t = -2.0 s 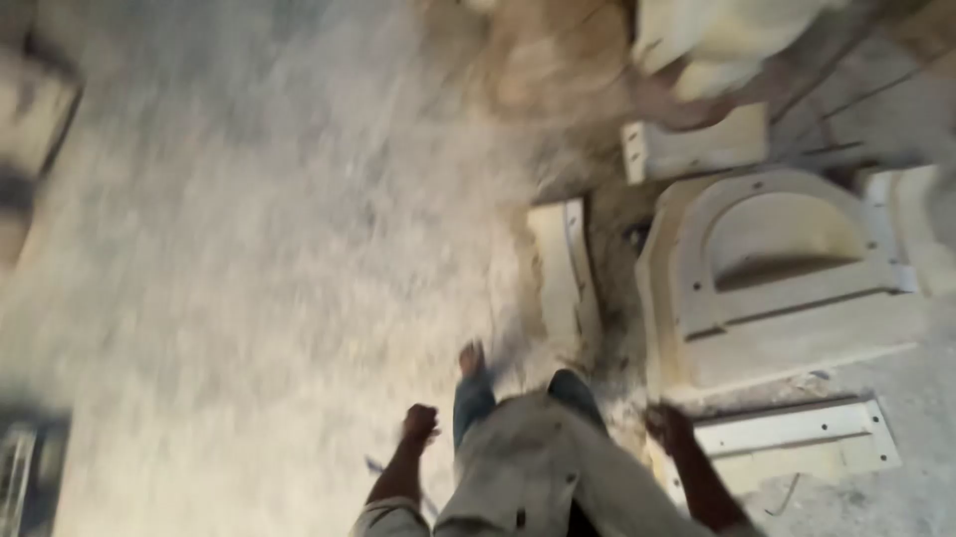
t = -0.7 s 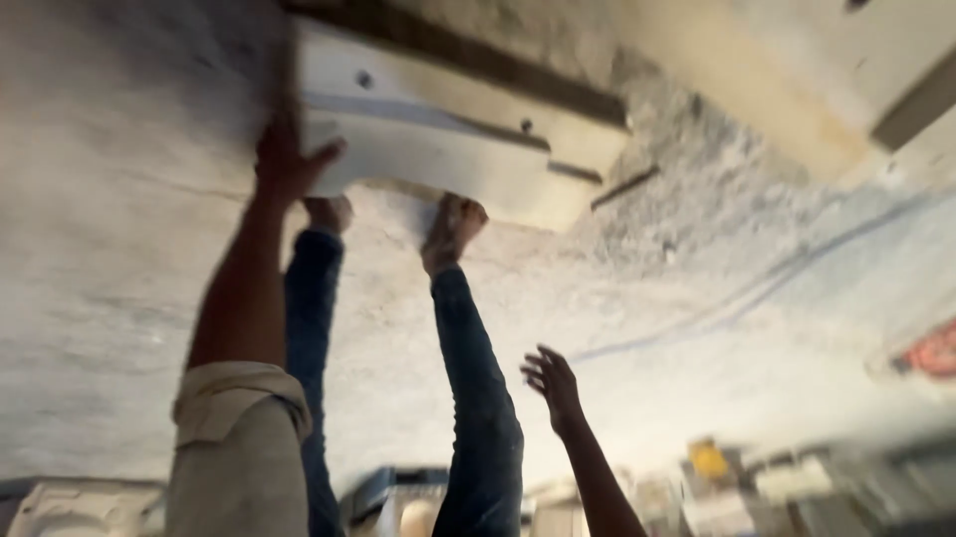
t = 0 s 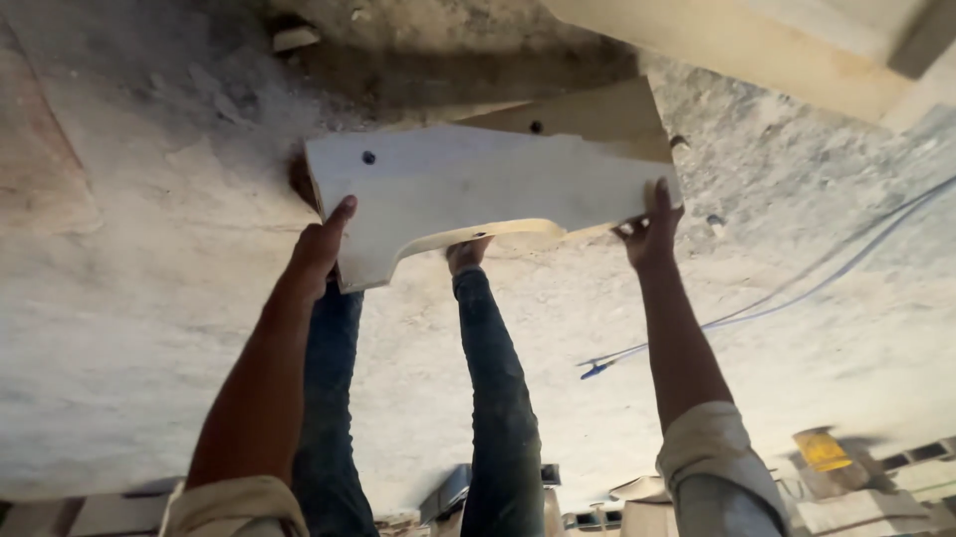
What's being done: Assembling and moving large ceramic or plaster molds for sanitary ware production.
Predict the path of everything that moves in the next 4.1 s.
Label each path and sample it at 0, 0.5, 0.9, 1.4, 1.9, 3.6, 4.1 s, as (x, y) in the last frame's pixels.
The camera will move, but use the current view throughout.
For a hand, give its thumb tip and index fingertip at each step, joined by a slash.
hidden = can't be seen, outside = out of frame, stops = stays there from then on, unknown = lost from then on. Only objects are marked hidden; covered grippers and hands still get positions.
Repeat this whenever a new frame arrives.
notched plaster mold side piece: (490, 179) (492, 236) (503, 352) (642, 206) (641, 126) (617, 144) (657, 77)
left hand: (352, 204)/(348, 236) (314, 249)/(321, 267) (199, 348)/(226, 356) (287, 207)/(310, 229) outside/(341, 49) unknown
right hand: (657, 188)/(661, 189) (659, 254)/(669, 257) (729, 442)/(722, 416) outside/(921, 277) outside/(882, 231) outside/(908, 180) outside/(948, 149)

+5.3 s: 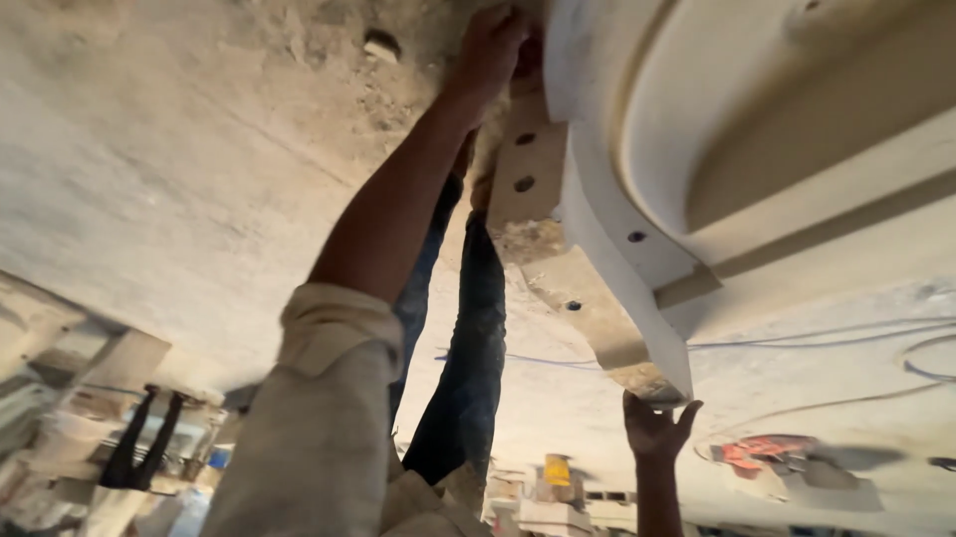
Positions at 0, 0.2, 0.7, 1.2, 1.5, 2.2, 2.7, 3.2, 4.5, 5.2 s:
notched plaster mold side piece: (583, 261) (585, 288) stops
left hand: (514, 29)/(521, 46) (454, 106)/(451, 93) (405, 270)/(398, 280) (391, 257)/(389, 272) (381, 264)/(371, 276) (468, 286)/(432, 282) (447, 311)/(432, 301) outside outside outside
right hand: (699, 402)/(662, 378) (650, 410)/(621, 390) (406, 291)/(417, 275) (398, 282)/(410, 272) (429, 311)/(429, 294) (480, 325)/(482, 311) (468, 356)/(476, 340) (409, 352)/(440, 350) outside outside

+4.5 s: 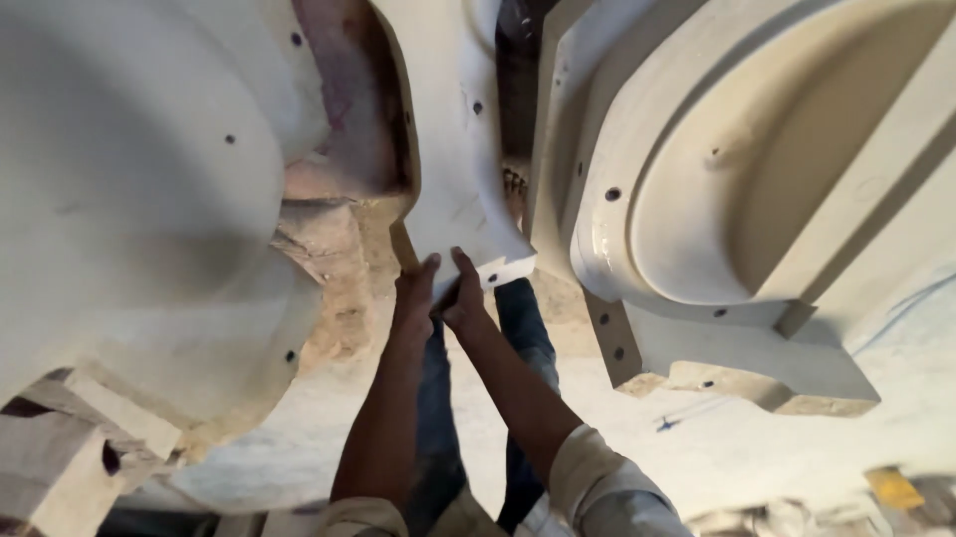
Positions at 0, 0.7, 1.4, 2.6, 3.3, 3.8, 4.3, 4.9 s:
curved plaster mold front piece: (453, 131) (429, 124) (418, 179) (581, 221) (647, 212) (616, 209) (609, 228) (609, 228)
left hand: (434, 253)/(434, 257) (433, 104)/(382, 76) (415, 184)/(384, 160) (567, 203)/(514, 165) (600, 215)/(553, 183) (492, 216)/(478, 198) (500, 199)/(491, 186) (51, 203)/(89, 173)
right hand: (456, 245)/(443, 239) (445, 272)/(436, 274) (469, 352)/(447, 347) (577, 367)/(542, 353) (602, 364)/(568, 352) (611, 364)/(588, 361) (589, 400)/(572, 383) (675, 426)/(644, 363)

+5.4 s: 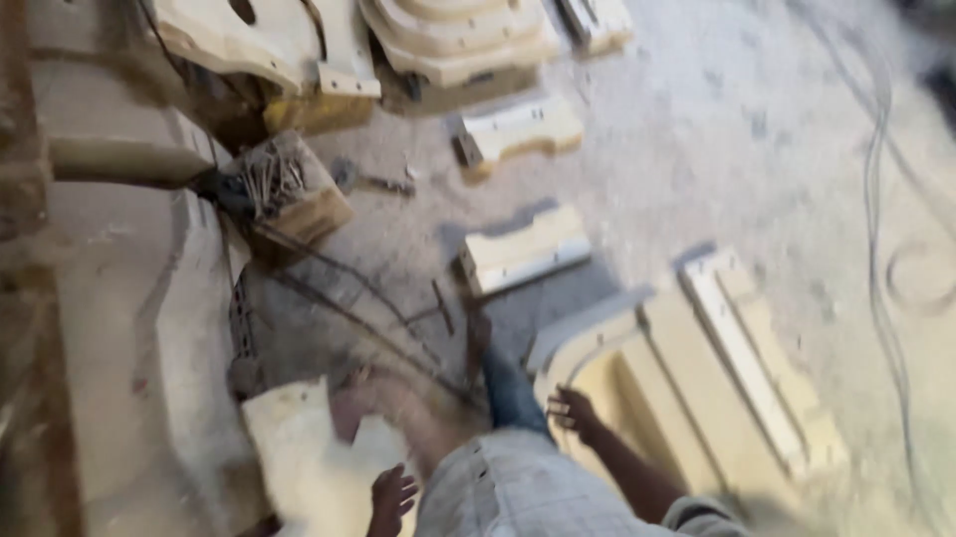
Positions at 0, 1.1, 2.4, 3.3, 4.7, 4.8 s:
notched plaster mold side piece: (524, 249) (524, 249) (552, 241) (594, 245) (611, 285) (609, 288)
left hand: (403, 457)/(403, 462) (519, 177)/(519, 180) (533, 219)/(519, 230) (610, 221)/(597, 211) (659, 255)/(670, 251) (658, 257)/(667, 252)
right hand: (563, 386)/(556, 386) (551, 344)/(546, 343) (546, 275)/(534, 278) (584, 279)/(569, 272) (535, 341)/(523, 336) (529, 345)/(518, 339)

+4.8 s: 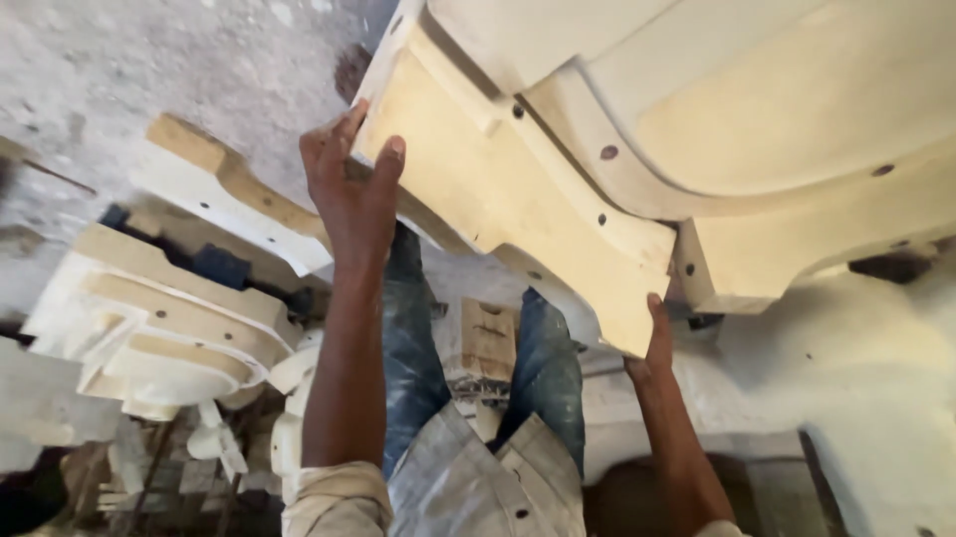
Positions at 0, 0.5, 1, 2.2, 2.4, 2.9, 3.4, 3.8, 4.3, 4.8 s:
notched plaster mold side piece: (515, 194) (533, 181) (553, 170) (543, 235) (543, 235) (543, 235) (543, 235) (543, 235) (543, 235) hidden
left hand: (401, 146)/(363, 103) (428, 129)/(390, 90) (458, 88)/(413, 72) (386, 251)/(393, 250) (236, 275)/(258, 271) outside unknown
right hand: (654, 301)/(635, 287) (664, 293)/(650, 282) (668, 271)/(648, 262) (647, 310)/(637, 296) (561, 283)/(554, 263) (429, 86)/(426, 82) unknown

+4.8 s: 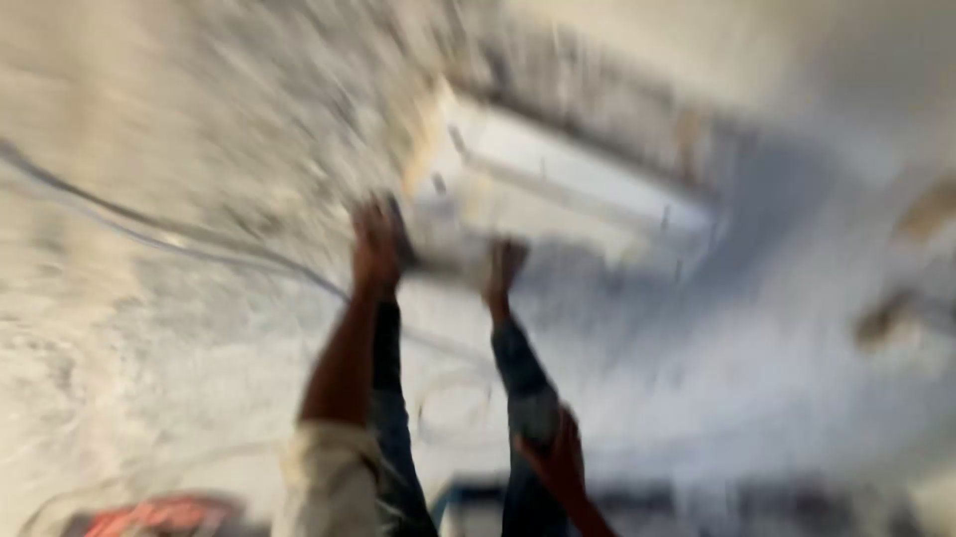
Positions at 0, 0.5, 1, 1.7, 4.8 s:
long straight plaster mold piece: (560, 186) (537, 172) (613, 290) (714, 231) (577, 184)
left hand: (398, 232)/(377, 216) (382, 117)/(388, 119) (583, 402)/(546, 362) (602, 179)/(546, 200) unknown
right hand: (531, 417)/(566, 386) (519, 415)/(561, 391) (628, 397)/(601, 366) (650, 285)/(592, 279) outside

